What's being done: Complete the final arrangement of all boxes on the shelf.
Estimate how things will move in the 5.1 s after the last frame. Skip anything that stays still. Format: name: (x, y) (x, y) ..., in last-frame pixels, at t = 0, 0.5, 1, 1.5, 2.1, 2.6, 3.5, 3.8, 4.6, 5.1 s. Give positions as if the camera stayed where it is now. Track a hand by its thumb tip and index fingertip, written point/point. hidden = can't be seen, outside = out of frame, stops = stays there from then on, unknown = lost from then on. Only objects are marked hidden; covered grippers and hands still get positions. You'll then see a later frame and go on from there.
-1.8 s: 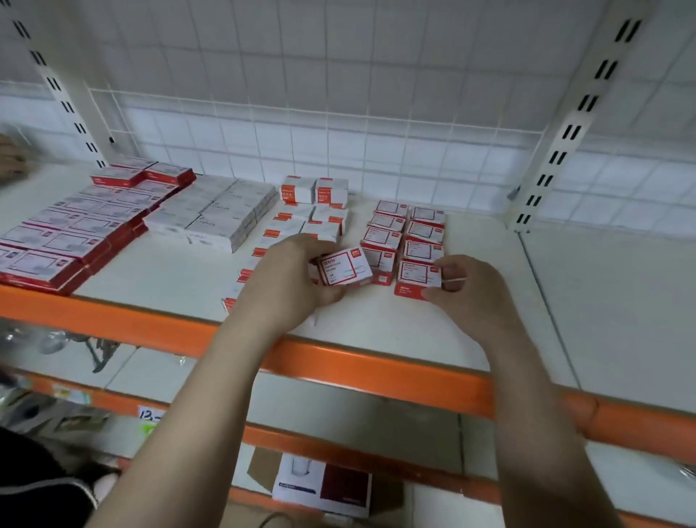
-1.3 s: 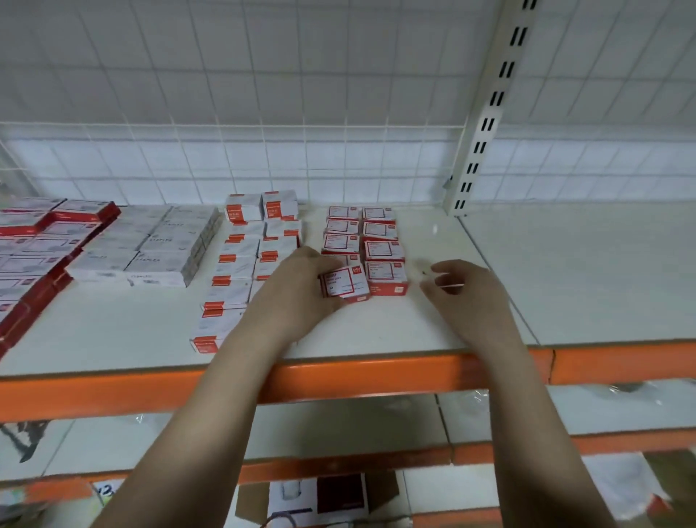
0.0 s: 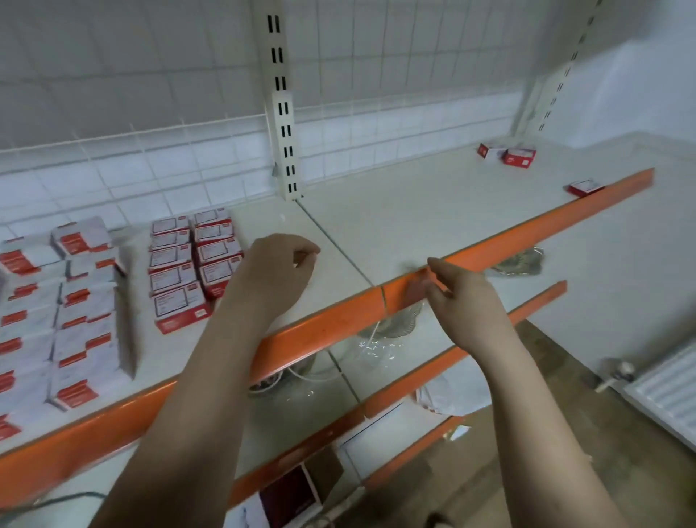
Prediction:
small red paper clip box: (517, 159) (517, 159) (517, 159) (517, 159) (517, 159) (522, 156) (491, 184) (437, 242) (243, 316) (190, 320)
small red paper clip box: (527, 153) (527, 153) (527, 153) (527, 153) (528, 150) (571, 137) (540, 158) (491, 208) (343, 259) (263, 267)
left hand: (312, 249)/(321, 244) (509, 206)/(508, 204) (522, 165)/(520, 166) (519, 141)/(514, 143) (527, 143)/(518, 145) (534, 151)/(512, 145) (504, 185)/(475, 173) (452, 242)/(412, 229) (265, 298)/(203, 301) (228, 304)/(137, 309)
right hand: (427, 275)/(428, 249) (613, 234)/(599, 215) (605, 191)/(591, 179) (563, 156)/(552, 144) (535, 150)/(514, 141) (568, 149)/(567, 133) (538, 172)/(537, 151) (490, 224)/(486, 198) (349, 275)/(336, 241) (265, 284)/(259, 256)

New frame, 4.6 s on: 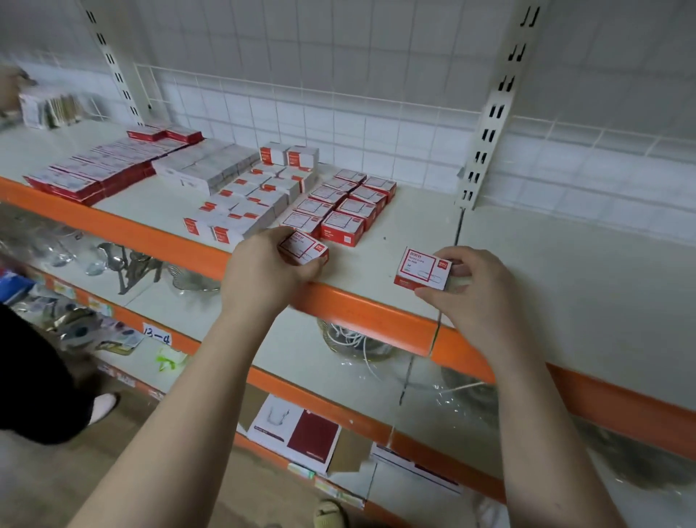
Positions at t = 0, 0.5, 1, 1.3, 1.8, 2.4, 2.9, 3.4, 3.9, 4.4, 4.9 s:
small red paper clip box: (302, 249) (287, 233) (285, 240) stops
small red paper clip box: (423, 271) (363, 235) (337, 241) (332, 239) stops
left hand: (328, 250)/(297, 225) (316, 241)/(277, 210) (284, 219)/(290, 213) (290, 219)/(294, 218) (295, 207)/(307, 202) (465, 275)/(472, 268) outside outside outside outside outside
right hand: (417, 288)/(432, 252) (351, 247)/(367, 225) (324, 250)/(343, 225) (325, 242)/(343, 227) (360, 259)/(375, 250) (580, 417)/(576, 391) outside outside outside outside outside

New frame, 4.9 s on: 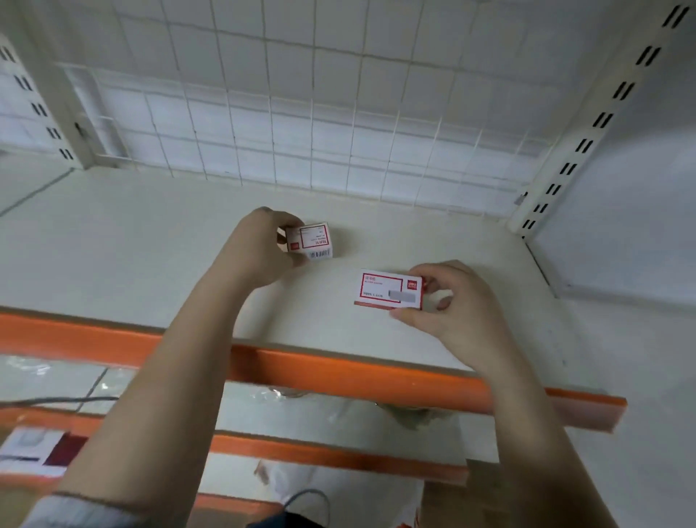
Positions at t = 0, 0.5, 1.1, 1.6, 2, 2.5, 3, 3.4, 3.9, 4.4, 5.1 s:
small red paper clip box: (310, 242) (90, 283) outside outside outside stops
flat red and white staple box: (389, 291) (232, 292) outside outside outside outside outside outside outside outside outside
left hand: (303, 254)/(304, 225) (84, 308)/(83, 261) outside outside outside outside outside outside outside outside outside
right hand: (390, 314)/(401, 279) (230, 319)/(234, 279) outside outside outside outside outside outside outside outside outside

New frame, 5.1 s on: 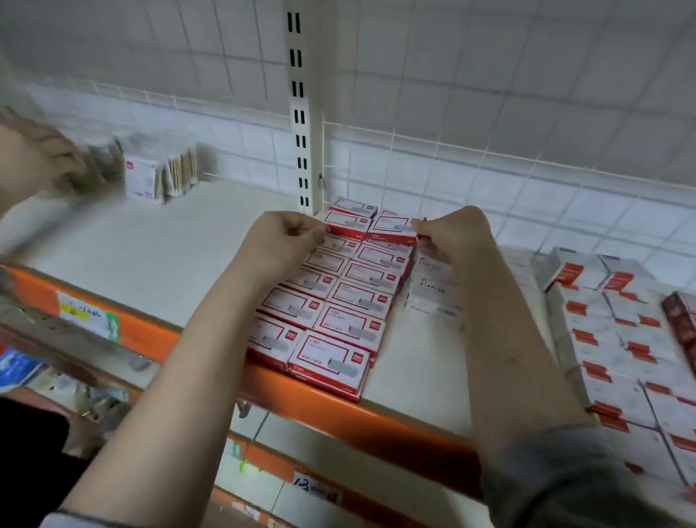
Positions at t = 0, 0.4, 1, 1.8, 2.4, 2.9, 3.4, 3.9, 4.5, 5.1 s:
left hand: (323, 223)/(330, 228) (322, 217)/(332, 219) (356, 247)/(369, 243) outside outside outside outside (686, 306)/(695, 314) (685, 301)/(661, 304) outside/(658, 315)
right hand: (412, 225)/(420, 232) (407, 237)/(413, 252) (495, 316)/(494, 301) outside outside outside outside outside outside outside

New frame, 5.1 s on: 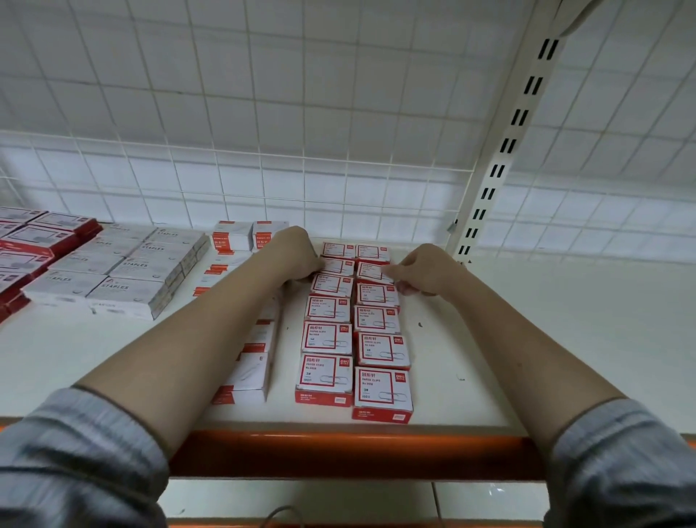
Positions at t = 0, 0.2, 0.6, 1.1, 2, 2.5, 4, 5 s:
small red paper clip box: (383, 351) (383, 351) (383, 351) (383, 351) (383, 351) (383, 351) (380, 349) (383, 336)
left hand: (326, 261)/(309, 262) (332, 265)/(311, 261) (336, 263)/(319, 261) (341, 279)/(315, 258) (345, 284)/(329, 261) (345, 308)/(330, 271) (345, 332)/(315, 303) (346, 330)/(333, 282)
right hand: (382, 267)/(396, 286) (374, 270)/(392, 261) (378, 268)/(389, 251) (369, 292)/(386, 263) (380, 288)/(395, 258) (367, 318)/(392, 299) (370, 357)/(388, 343) (364, 369)/(392, 355)

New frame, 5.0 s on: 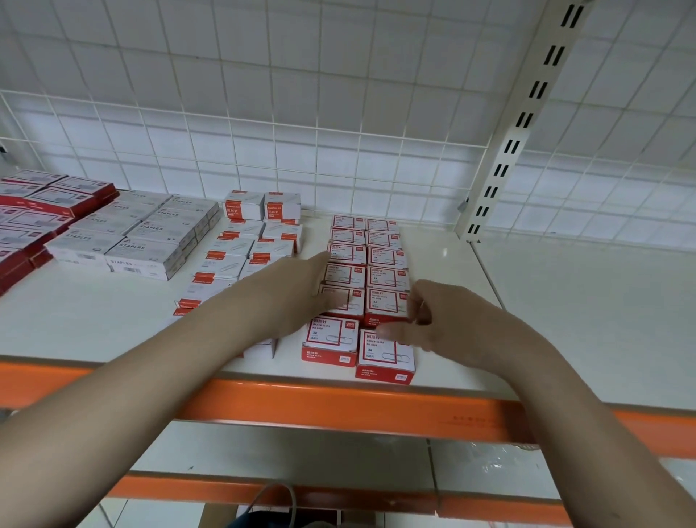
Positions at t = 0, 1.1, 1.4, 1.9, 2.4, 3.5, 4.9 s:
small red paper clip box: (386, 355) (390, 339) stops
left hand: (353, 294)/(341, 250) (343, 314)/(339, 259) (250, 209)/(235, 193) (237, 215)/(242, 196) (245, 211)/(246, 200) (243, 220)/(240, 222) (248, 240)/(233, 234)
right hand: (369, 329)/(397, 316) (378, 281)/(397, 288) (323, 224)/(334, 217) (287, 216)/(296, 194) (289, 216)/(299, 200) (290, 204)/(291, 220) (265, 245)/(287, 247)

